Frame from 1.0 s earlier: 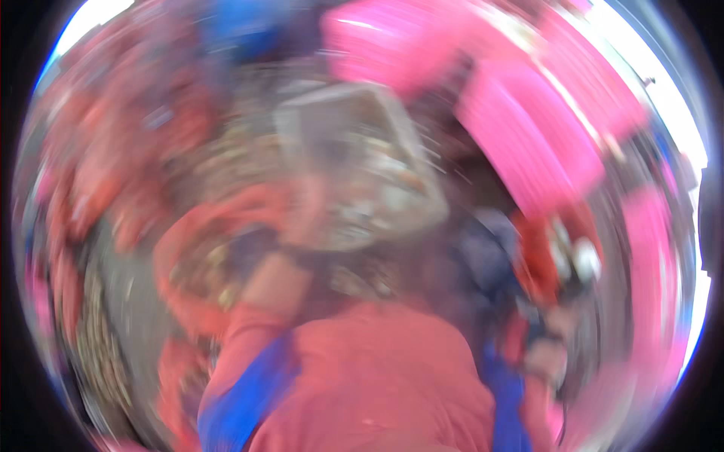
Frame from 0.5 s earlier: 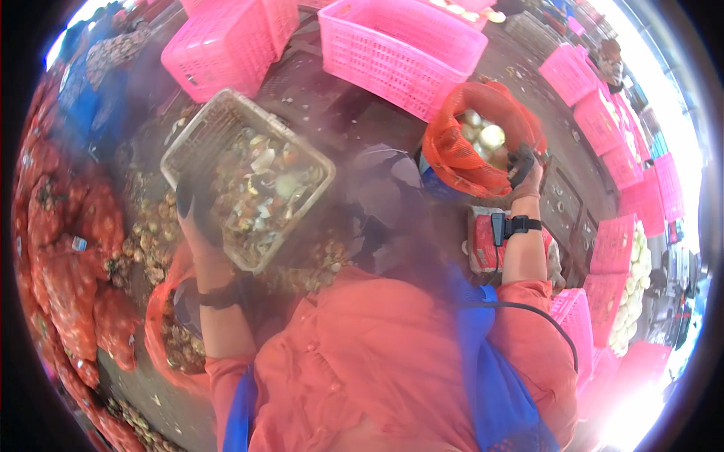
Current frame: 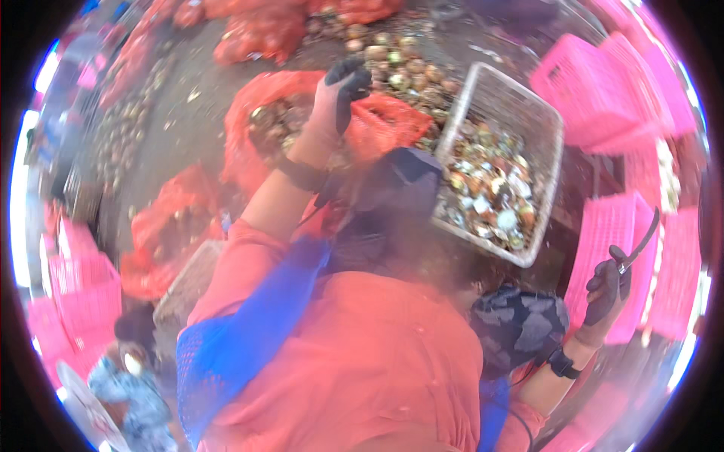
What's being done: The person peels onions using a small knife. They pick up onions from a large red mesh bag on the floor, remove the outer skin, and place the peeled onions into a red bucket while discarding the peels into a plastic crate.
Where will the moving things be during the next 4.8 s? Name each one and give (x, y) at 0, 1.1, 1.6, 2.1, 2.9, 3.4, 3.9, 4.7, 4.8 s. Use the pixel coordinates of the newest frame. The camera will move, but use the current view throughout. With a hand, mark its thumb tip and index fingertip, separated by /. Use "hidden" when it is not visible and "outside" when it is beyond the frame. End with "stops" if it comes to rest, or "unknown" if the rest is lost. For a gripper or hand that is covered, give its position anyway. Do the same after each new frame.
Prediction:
small knife: (640, 245) hidden hidden hidden hidden (525, 199) (523, 196) (510, 200) (508, 196)
brown unpeeled onion: hidden hidden (302, 167) (430, 87) (523, 143) (498, 130) (506, 132) stops
left hand: (358, 74)/(361, 62) (309, 168)/(298, 172) (297, 160)/(297, 154) (428, 91)/(426, 60) (506, 111)/(535, 123) (489, 142)/(498, 131) (482, 109)/(501, 114) (455, 120)/(510, 123) (473, 113)/(513, 124)
right hand: (613, 262)/(614, 249) (511, 193)/(512, 182) (497, 175)/(496, 169) (528, 162)/(509, 150) (549, 213)/(552, 197) (528, 240)/(538, 223) (527, 240)/(535, 222) (514, 237)/(525, 219) (512, 235)/(526, 213)

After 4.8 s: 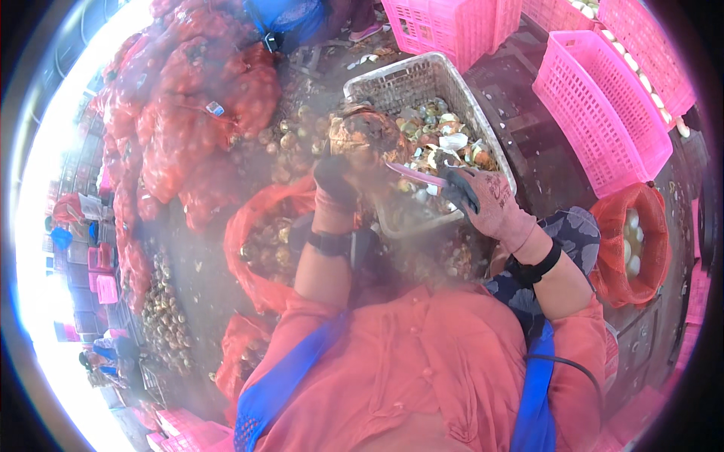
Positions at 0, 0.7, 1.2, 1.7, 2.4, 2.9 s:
brown unpeeled onion: (364, 141) (374, 151) (373, 156) (383, 153) (381, 164) (386, 167)
left hand: (317, 161)/(365, 127) (335, 152)/(368, 129) (333, 163)/(369, 122) (377, 162)/(384, 130) (348, 154)/(384, 124) (371, 175)/(397, 129)

